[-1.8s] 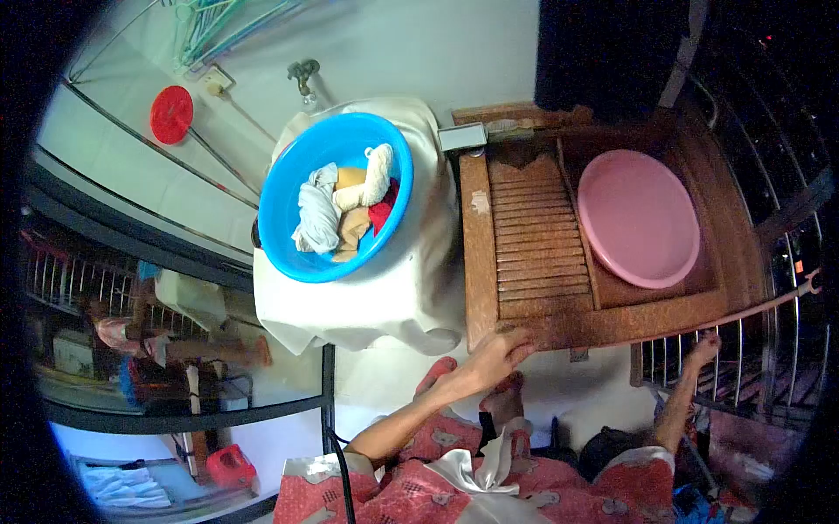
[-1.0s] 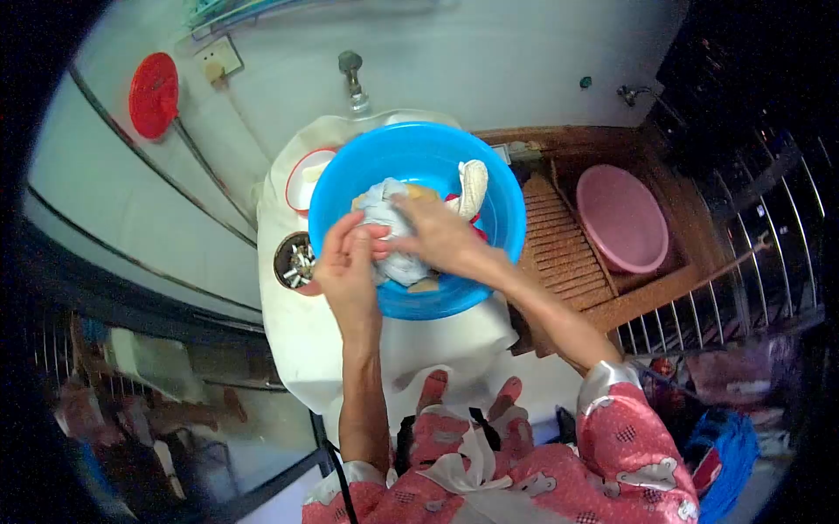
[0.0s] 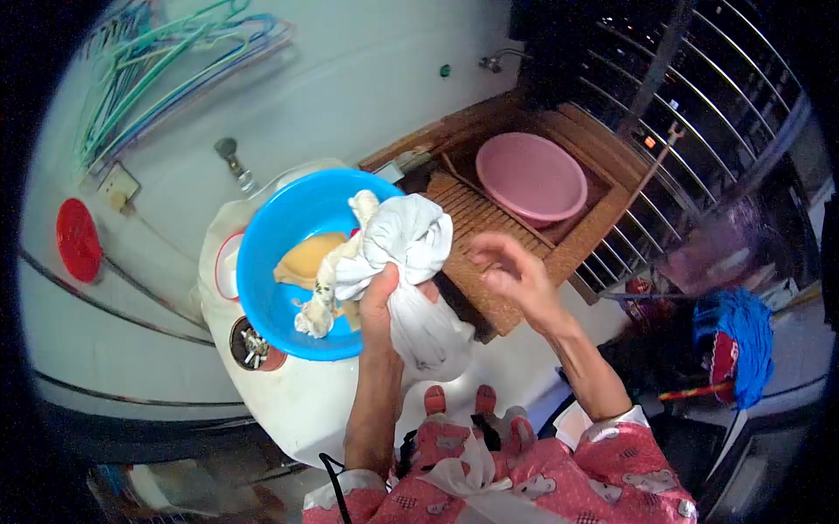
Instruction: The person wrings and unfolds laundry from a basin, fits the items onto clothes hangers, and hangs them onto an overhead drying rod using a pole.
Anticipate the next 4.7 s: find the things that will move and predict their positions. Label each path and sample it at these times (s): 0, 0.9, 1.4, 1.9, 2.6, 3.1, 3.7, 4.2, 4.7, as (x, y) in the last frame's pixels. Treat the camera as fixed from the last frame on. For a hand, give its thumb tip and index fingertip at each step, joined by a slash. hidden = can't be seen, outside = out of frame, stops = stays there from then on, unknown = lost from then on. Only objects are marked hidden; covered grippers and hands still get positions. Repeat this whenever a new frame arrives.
white tank top: (409, 269) (537, 269) (519, 269) (587, 279) (684, 333) (681, 338) (673, 337) (664, 331) (665, 328)
left hand: (391, 267)/(408, 229) (554, 280)/(544, 281) (535, 275)/(527, 272) (579, 255)/(579, 251) (657, 332)/(647, 299) (667, 308)/(675, 300) (711, 326)/(710, 305) (707, 331)/(709, 309) (716, 319)/(712, 309)
right hand: (482, 286)/(476, 232) (550, 210)/(553, 238) (529, 221)/(523, 237) (671, 239)/(641, 238) (730, 308)/(731, 282) (727, 341)/(725, 310) (719, 315)/(713, 307) (699, 313)/(698, 301) (702, 315)/(703, 306)

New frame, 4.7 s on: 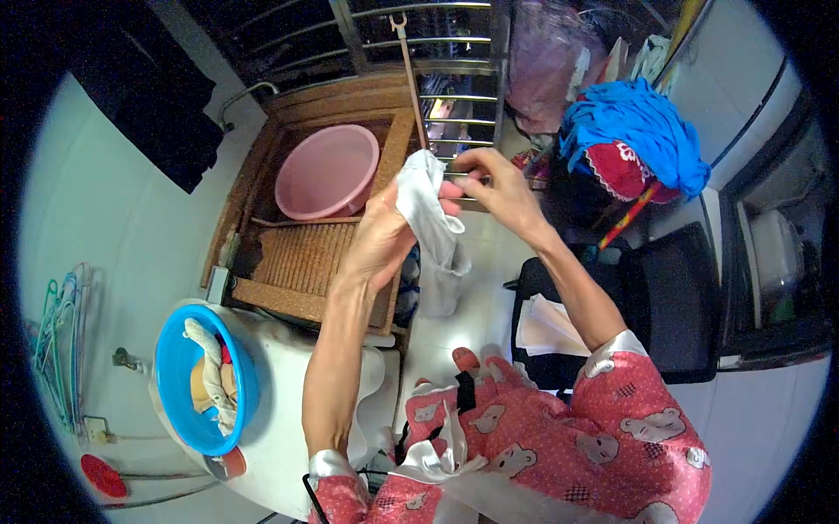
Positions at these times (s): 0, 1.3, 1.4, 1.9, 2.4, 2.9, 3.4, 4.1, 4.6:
white tank top: (437, 229) (426, 255) (442, 279) (434, 280) (444, 314) (433, 311) (369, 327) (283, 384) (237, 412)
left hand: (423, 190)/(443, 172) (336, 244)/(295, 218) (389, 263)/(360, 230) (353, 281)/(350, 272) (388, 328)/(394, 325) (378, 328)/(382, 321) (356, 330)/(361, 314) (267, 384)/(283, 358) (219, 415)/(233, 383)
right hand: (464, 178)/(463, 167) (526, 156)/(515, 148) (493, 191)/(479, 187) (459, 219)/(451, 215) (466, 252)/(462, 261) (454, 257)/(448, 253) (373, 325)/(369, 308) (116, 309)/(120, 302) (60, 304)/(62, 303)

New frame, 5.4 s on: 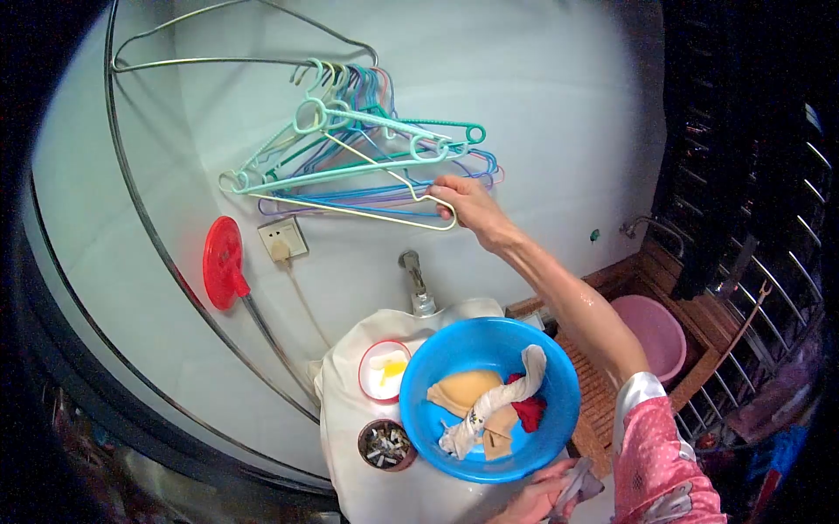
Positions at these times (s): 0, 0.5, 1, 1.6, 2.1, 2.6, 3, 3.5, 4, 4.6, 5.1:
white tank top: (577, 487) (572, 493) (593, 507) (652, 523) outside (672, 515) (669, 523) outside outside outside outside
blue wire hanger: (370, 170) (398, 138) (499, 210) (681, 366) (712, 465) outside outside outside outside (687, 503) outside
left hand: (560, 479)/(580, 463) (557, 483)/(578, 466) (583, 493)/(602, 486) (647, 518)/(657, 508) (663, 521)/(667, 506) (677, 512)/(676, 499) outside/(674, 510) outside/(691, 517) outside/(682, 514) outside/(647, 518) outside
right hand: (433, 192)/(430, 204) (483, 180)/(473, 186) (588, 248)/(580, 249) (704, 437)/(701, 431) (709, 492)/(704, 489) unknown

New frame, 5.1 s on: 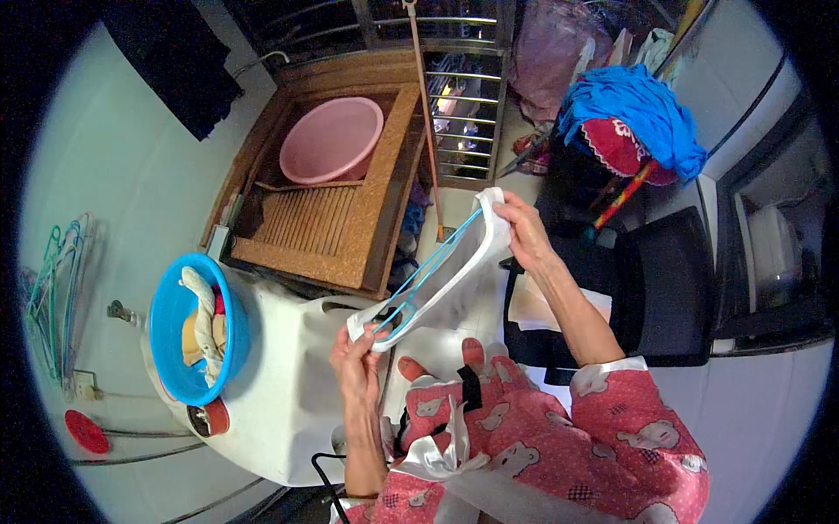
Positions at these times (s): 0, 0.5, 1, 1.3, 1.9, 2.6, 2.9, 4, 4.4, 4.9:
white tank top: (443, 286) (431, 277) (390, 276) (383, 252) (388, 192) (438, 114) (417, 85) (361, 101) (308, 157) (342, 229)
blue wire hanger: (417, 279) (411, 245) (404, 229) (403, 210) (413, 153) (407, 106) (386, 89) (339, 76) (283, 82) (289, 27)
pink forked clothes pole: (427, 111) (427, 111) (427, 111) (427, 111) (427, 111) (427, 111) (427, 111) (512, 127) (499, 139) (468, 236)
left hand: (368, 332)/(363, 320) (364, 300)/(362, 287) (332, 248)/(337, 237) (337, 233)/(342, 224) (326, 192)/(309, 164) (377, 122)/(376, 123) (354, 96)/(351, 103) (303, 101)/(304, 104) (249, 118)/(256, 118) (209, 86)/(222, 83)
right hand: (495, 206)/(488, 195) (487, 205)/(492, 180) (422, 218)/(425, 216) (419, 192)/(427, 202) (432, 142)/(434, 143) (467, 58)/(462, 65) (434, 68)/(436, 69) (459, 122)/(457, 118) (420, 203)/(412, 189) (469, 344)/(455, 333)

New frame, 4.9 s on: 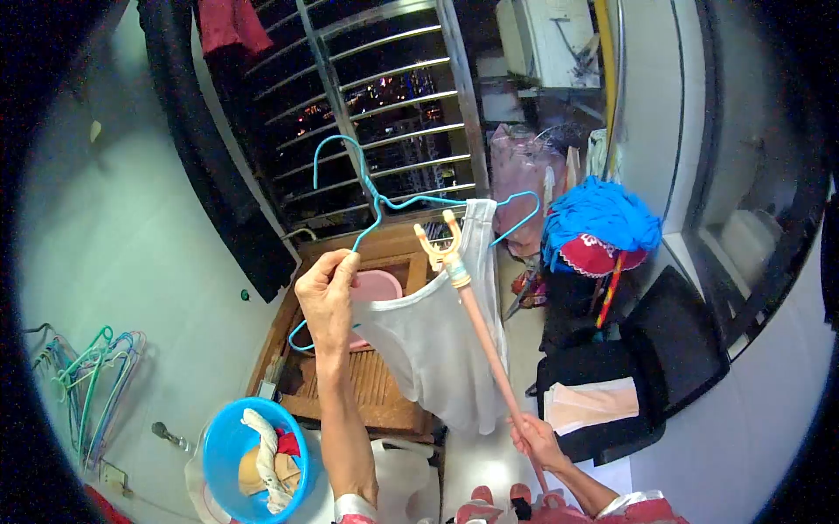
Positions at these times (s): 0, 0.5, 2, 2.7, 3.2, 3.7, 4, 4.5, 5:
white tank top: (443, 338) (499, 377) (731, 342) hidden hidden hidden hidden hidden hidden
blue wire hanger: (400, 229) (522, 264) hidden hidden hidden hidden hidden hidden hidden
pink forked clothes pole: (496, 367) (491, 384) (538, 248) (522, 50) (456, 29) (397, 29) (386, 9) (389, 11) (441, 166)
left hand: (353, 257)/(359, 257) (373, 273)/(377, 273) (352, 268)/(272, 207) (549, 411)/(547, 403) (490, 374)/(496, 369) (407, 162)/(438, 177) (385, 78)/(421, 96) (387, 96)/(418, 112) (489, 335)/(495, 329)
right hand: (522, 423)/(509, 422) (533, 431)/(518, 426) (580, 356)/(569, 362) outside outside (358, 12)/outside outside outside (375, 117)/(386, 105)

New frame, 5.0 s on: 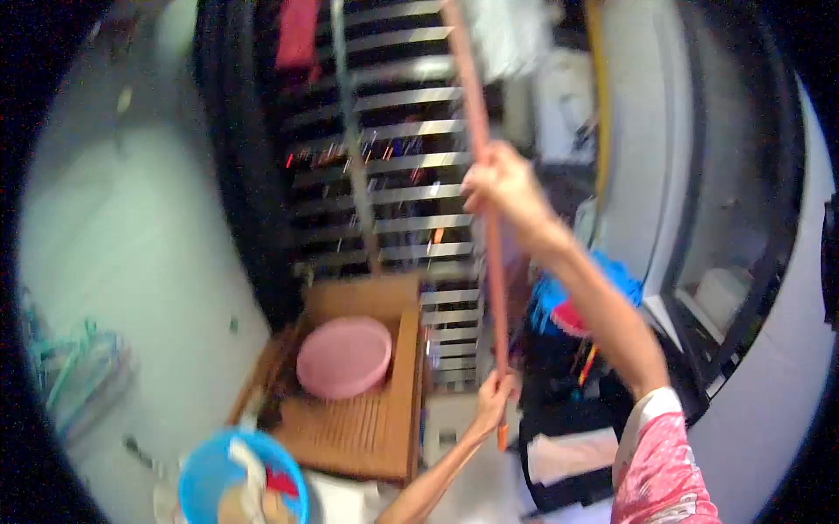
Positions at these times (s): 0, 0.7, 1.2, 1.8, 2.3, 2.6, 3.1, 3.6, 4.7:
pink forked clothes pole: (492, 223) (450, 367) (455, 329) (442, 288) (435, 299) (434, 299) (426, 313) stops
twisted cream cloth: (252, 478) (252, 478) (252, 478) (252, 478) (252, 478) (252, 478) (252, 478) (249, 482) (334, 434)
left hand: (511, 377)/(514, 372) (459, 471)/(456, 464) (465, 465)/(464, 463) (459, 422)/(457, 420) (443, 419)/(441, 420) (424, 410)/(418, 409) (320, 400)/(309, 390) (254, 499)/(245, 493) (245, 457)/(259, 445)
right hand: (471, 171)/(474, 162) (447, 319)/(448, 316) (451, 325)/(455, 326) (436, 283)/(443, 285) (428, 276)/(437, 276) (432, 274)/(443, 275) (317, 373)/(314, 374) (237, 455)/(216, 427) (367, 377)/(359, 361)

